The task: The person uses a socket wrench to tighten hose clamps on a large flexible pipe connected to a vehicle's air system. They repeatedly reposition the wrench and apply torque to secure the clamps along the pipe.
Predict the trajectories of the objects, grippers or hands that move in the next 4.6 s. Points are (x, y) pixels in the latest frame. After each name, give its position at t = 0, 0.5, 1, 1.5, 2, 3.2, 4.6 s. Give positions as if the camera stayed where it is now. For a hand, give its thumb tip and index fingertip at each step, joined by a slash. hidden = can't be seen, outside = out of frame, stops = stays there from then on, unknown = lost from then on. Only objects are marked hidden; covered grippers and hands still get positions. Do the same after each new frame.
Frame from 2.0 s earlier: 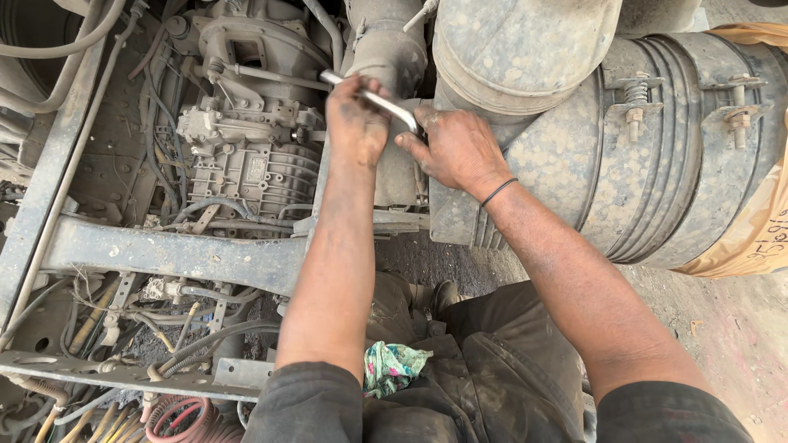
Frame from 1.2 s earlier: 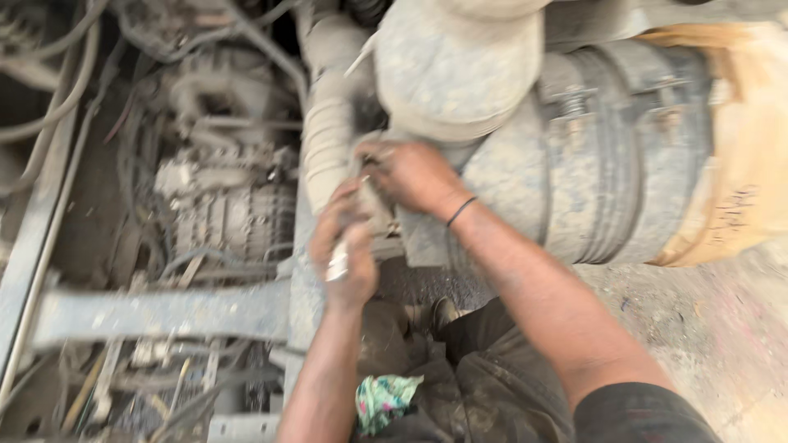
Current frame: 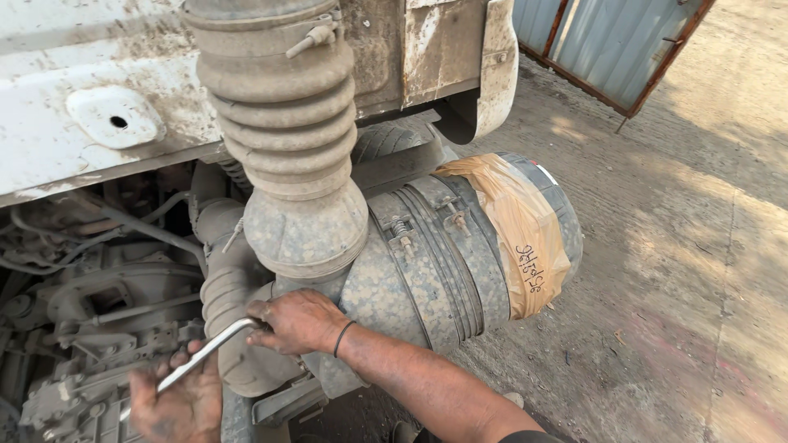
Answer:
L-shaped silver socket wrench: (195, 361) (302, 340) (303, 351) (309, 287) (315, 291) (327, 301) (170, 315)
left hand: (135, 378)/(166, 381) (346, 347)/(321, 338) (273, 352)/(255, 332) (276, 329)/(274, 320) (281, 325)/(276, 315) (292, 312)/(287, 299) (285, 303)/(288, 295)
right hand: (251, 346)/(256, 322) (255, 338)/(261, 329) (278, 374)/(277, 338) (358, 275)/(359, 264) (356, 285)/(358, 268) (355, 323)/(346, 319) (172, 333)/(185, 312)

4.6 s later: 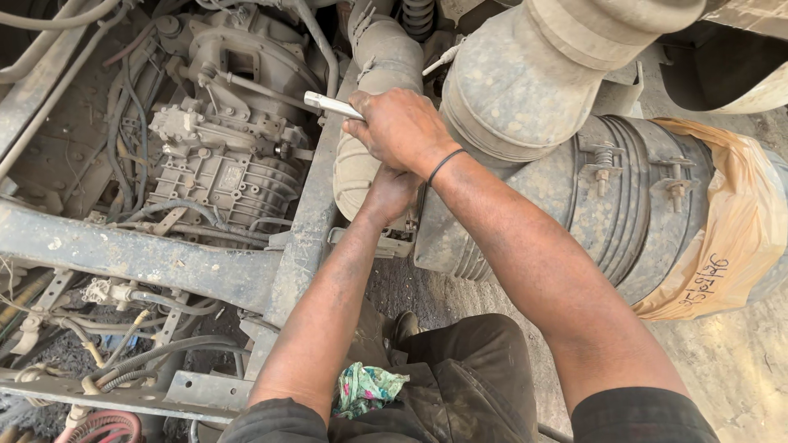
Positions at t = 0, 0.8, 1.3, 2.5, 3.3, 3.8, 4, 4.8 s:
L-shaped silver socket wrench: (350, 111) (363, 101) (353, 96) (387, 184) (419, 166) (356, 174) (340, 167) (388, 167)
left hand: (425, 168)/(428, 163) (426, 167)/(435, 158) (416, 168)/(424, 152) (493, 157)/(486, 143) (360, 158)/(348, 150) (383, 150)/(367, 157) (367, 147)/(370, 178) (400, 147)/(395, 149)
right hand: (345, 129)/(359, 117) (385, 123)/(387, 122) (369, 115)/(372, 112) unknown

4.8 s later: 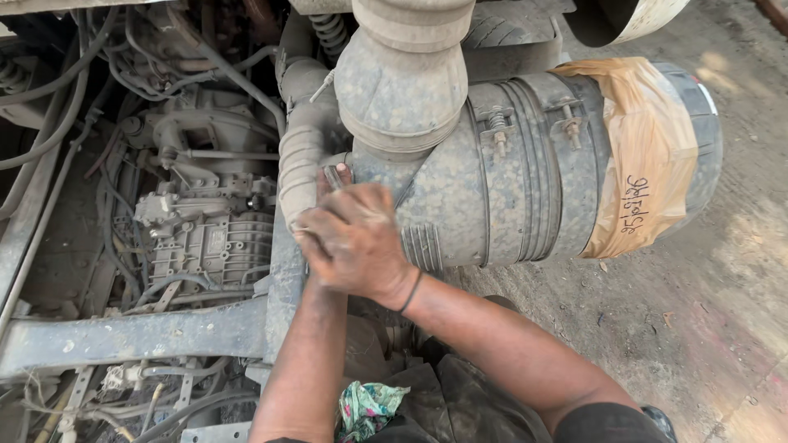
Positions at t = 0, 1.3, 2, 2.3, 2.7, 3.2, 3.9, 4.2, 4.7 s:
L-shaped silver socket wrench: (335, 197) (337, 209) (253, 187) (289, 153) (306, 147) (282, 190) (281, 190) (288, 195) (282, 179)
left hand: (351, 176)/(349, 179) (344, 180)/(344, 182) (347, 149)/(345, 147) (382, 157)/(382, 155) (382, 171)/(378, 161) (355, 230)/(351, 220) (366, 229)/(378, 235) (366, 230)/(378, 234) (356, 275)/(359, 271)
right hand: (307, 236)/(314, 229) (323, 280)/(320, 257) (271, 184)/(251, 169) (289, 143)/(315, 139) (324, 190)/(333, 171) (300, 192)/(320, 175) (299, 181)/(313, 179) (298, 183)/(316, 179) (290, 175)/(311, 172)

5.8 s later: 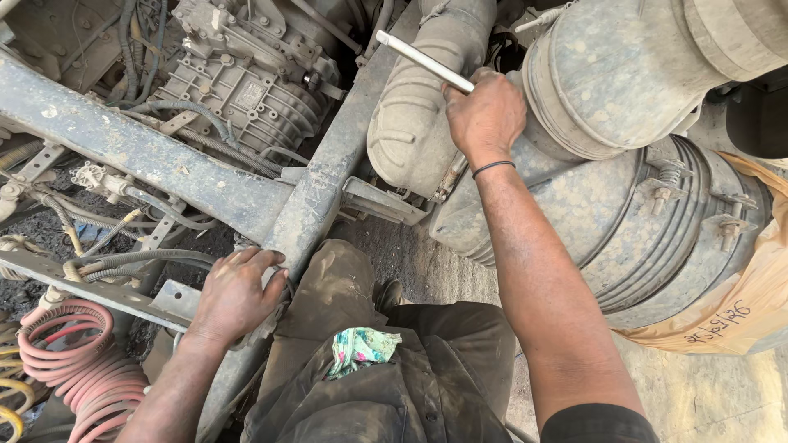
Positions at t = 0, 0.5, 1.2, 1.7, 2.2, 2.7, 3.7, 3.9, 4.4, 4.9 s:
L-shaped silver socket wrench: (430, 64) (401, 112) (426, 114) (500, 158) (510, 178) (520, 175) (450, 282) (449, 311) (436, 343) (427, 366)
left hand: (286, 270)/(279, 256) (283, 260)/(281, 254) (380, 73)/(397, 69) (552, 254)/(559, 209) (547, 222)/(537, 195) (572, 220)/(546, 208) (392, 298)/(400, 305) (413, 329)/(408, 322) (454, 362)/(444, 354) (441, 400)/(445, 356)
right hand: (450, 86)/(470, 86) (437, 111)/(449, 112) (436, 112)/(461, 123) (453, 138)/(473, 113) (477, 130)/(485, 125) (501, 121)/(487, 124) (482, 277)/(470, 279) (473, 316)/(476, 307) (426, 369)/(434, 330) (425, 375)/(432, 359)

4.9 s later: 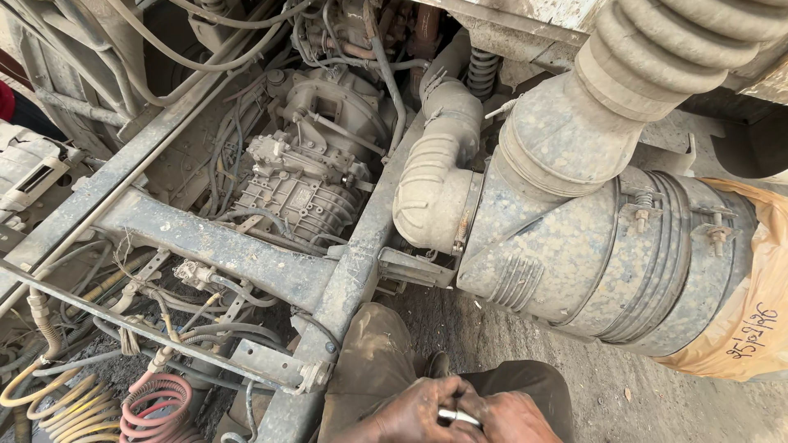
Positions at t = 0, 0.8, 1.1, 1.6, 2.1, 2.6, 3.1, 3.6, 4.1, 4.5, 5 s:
L-shaped silver socket wrench: (458, 417) (462, 370) (455, 385) (451, 381) (444, 377) (426, 354) (490, 260) (524, 126) (501, 147) (487, 156) (483, 154)
left hand: (470, 442)/(473, 404) (431, 348)/(428, 356) (396, 331)/(399, 346) (391, 313)/(399, 333) (380, 305)/(392, 326) (387, 294)/(404, 307) (431, 275)/(447, 265) (472, 248)/(460, 218) (471, 239)/(464, 219) (476, 233)/(468, 232) (475, 234)/(468, 236)
right hand: (459, 430)/(466, 415) (517, 407)/(513, 402) (506, 409)/(505, 410) (498, 419)/(500, 403) (488, 414)/(494, 394) (463, 392)/(465, 375) (476, 291)/(471, 301) (510, 124)/(505, 135) (484, 143)/(486, 163) (477, 147)/(479, 167) (492, 98)/(488, 112)

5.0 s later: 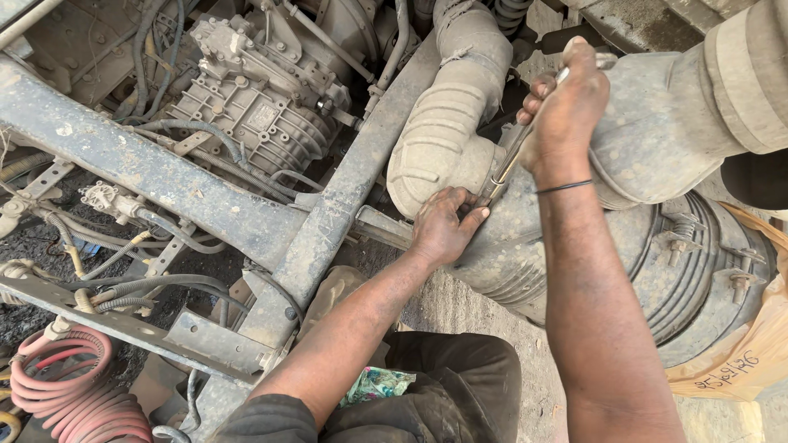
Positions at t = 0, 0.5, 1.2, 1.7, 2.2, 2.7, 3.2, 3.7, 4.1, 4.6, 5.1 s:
L-shaped silver socket wrench: (533, 123) (537, 138) (540, 143) (538, 147) (545, 142) (559, 143) (551, 131) (556, 140) (549, 131) (551, 135) (540, 145)
left hand: (485, 212)/(473, 210) (481, 215)/(468, 209) (480, 220)/(468, 213) (477, 221)/(468, 219) (477, 221)/(468, 218) (424, 242)/(420, 235) (257, 259)/(248, 256) (281, 272)/(274, 263) stops
right hand: (576, 48)/(559, 65) (548, 60)/(571, 71) (530, 78)/(563, 79) (542, 55)/(550, 83) (562, 96)/(575, 118) (648, 86)/(609, 94) (648, 67)/(608, 72) (638, 63)/(617, 64) (566, 55)/(557, 62) (578, 70)/(603, 62) (531, 62)/(566, 76)

